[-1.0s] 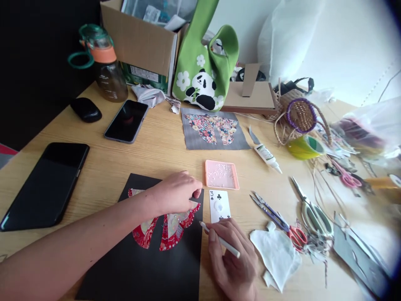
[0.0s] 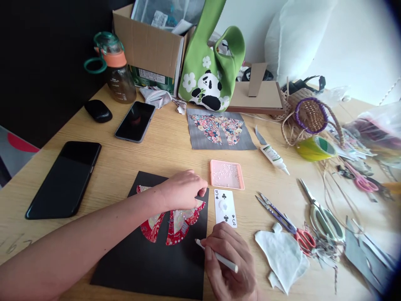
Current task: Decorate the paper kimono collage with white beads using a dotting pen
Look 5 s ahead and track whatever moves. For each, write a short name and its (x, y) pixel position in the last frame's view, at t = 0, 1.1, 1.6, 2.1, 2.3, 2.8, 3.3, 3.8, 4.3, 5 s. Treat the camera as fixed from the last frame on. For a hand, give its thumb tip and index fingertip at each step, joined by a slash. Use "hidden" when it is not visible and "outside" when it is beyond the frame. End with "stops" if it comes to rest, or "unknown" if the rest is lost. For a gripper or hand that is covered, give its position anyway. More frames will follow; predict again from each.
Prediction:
white dotting pen: (217, 255) (208, 243) (206, 242) (204, 245) (204, 244) (203, 245) (203, 244) (211, 242) stops
right hand: (210, 247)/(200, 249) (205, 233)/(195, 231) (204, 231)/(194, 229) (204, 234)/(192, 233) (204, 234)/(192, 231) (203, 234)/(190, 231) (202, 234)/(191, 232) (207, 230)/(198, 229) stops

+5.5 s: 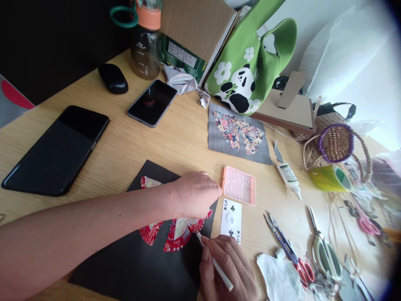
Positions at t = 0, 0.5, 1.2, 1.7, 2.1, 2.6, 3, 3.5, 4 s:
white dotting pen: (214, 262) (219, 259) (252, 272) (278, 261) (253, 240) (246, 239) (230, 232) (224, 229) (223, 233)
left hand: (200, 204)/(208, 207) (201, 205)/(208, 206) (203, 207)/(208, 208) (210, 197)/(211, 202) (186, 264)/(198, 263) outside/(204, 264) (197, 296)/(200, 259) (195, 292)/(199, 257) (194, 291)/(199, 258)
right hand: (211, 245)/(202, 242) (213, 244)/(206, 242) (240, 255)/(234, 252) (274, 250)/(263, 243) (249, 235)/(238, 235) (240, 234)/(232, 243) (226, 229)/(223, 238) (220, 226)/(215, 234) (218, 229)/(215, 238)

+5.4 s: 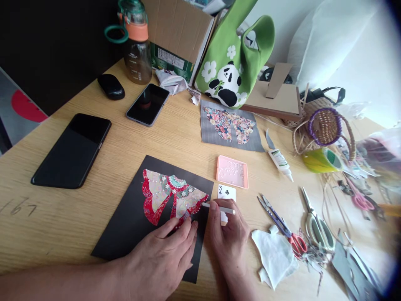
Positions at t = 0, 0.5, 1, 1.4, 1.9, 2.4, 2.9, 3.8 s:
white dotting pen: (219, 208) (217, 208) (217, 209) (229, 212) (232, 209) (220, 208) (220, 208) (258, 227)
right hand: (214, 206)/(210, 209) (213, 206)/(210, 210) (213, 206)/(210, 210) (223, 208)/(218, 207) (227, 206)/(223, 207) (217, 205)/(212, 212) (216, 206)/(212, 212) (252, 218)/(246, 218)

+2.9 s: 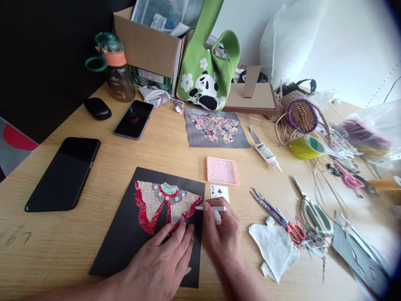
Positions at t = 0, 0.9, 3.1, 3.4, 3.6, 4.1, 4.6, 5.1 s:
white dotting pen: (211, 208) (245, 220) (232, 171) (241, 182) (241, 199) (236, 198) (235, 197) (233, 202)
right hand: (207, 206)/(204, 213) (238, 213)/(234, 213) (232, 167)/(228, 173) (242, 176)/(236, 187) (243, 190)/(237, 202) (236, 191)/(232, 202) (234, 191)/(231, 202) (231, 195)/(225, 205)

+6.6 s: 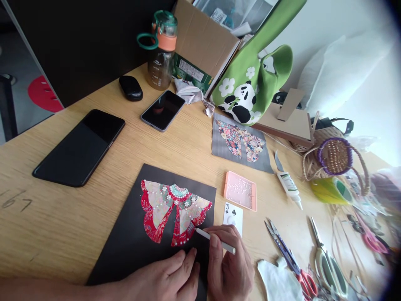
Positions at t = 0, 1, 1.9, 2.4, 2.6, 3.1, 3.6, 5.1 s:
white dotting pen: (216, 240) (214, 240) (215, 241) (213, 242) (214, 242) (213, 242) (215, 239) (253, 201)
left hand: (190, 286)/(192, 276) (192, 294)/(195, 275) (192, 296)/(195, 277) (191, 293)/(194, 276) (192, 292)/(195, 276) (193, 292)/(196, 276) outside/(199, 280) unknown
right hand: (214, 237)/(208, 239) (213, 237)/(207, 239) (214, 239)/(208, 240) (212, 239)/(205, 241) (213, 239)/(206, 240) (212, 239)/(205, 242) (214, 237)/(207, 237) (256, 197)/(248, 204)

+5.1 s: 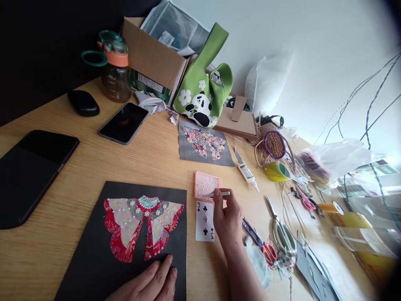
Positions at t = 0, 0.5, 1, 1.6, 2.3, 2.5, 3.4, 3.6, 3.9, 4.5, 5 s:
white dotting pen: (216, 195) (215, 196) (223, 197) (223, 218) (222, 216) stops
right hand: (217, 191)/(214, 198) (215, 192)/(213, 197) (226, 193)/(219, 200) (225, 210)/(218, 222) (221, 209)/(215, 219) (222, 209)/(214, 219) (222, 209)/(216, 220) stops

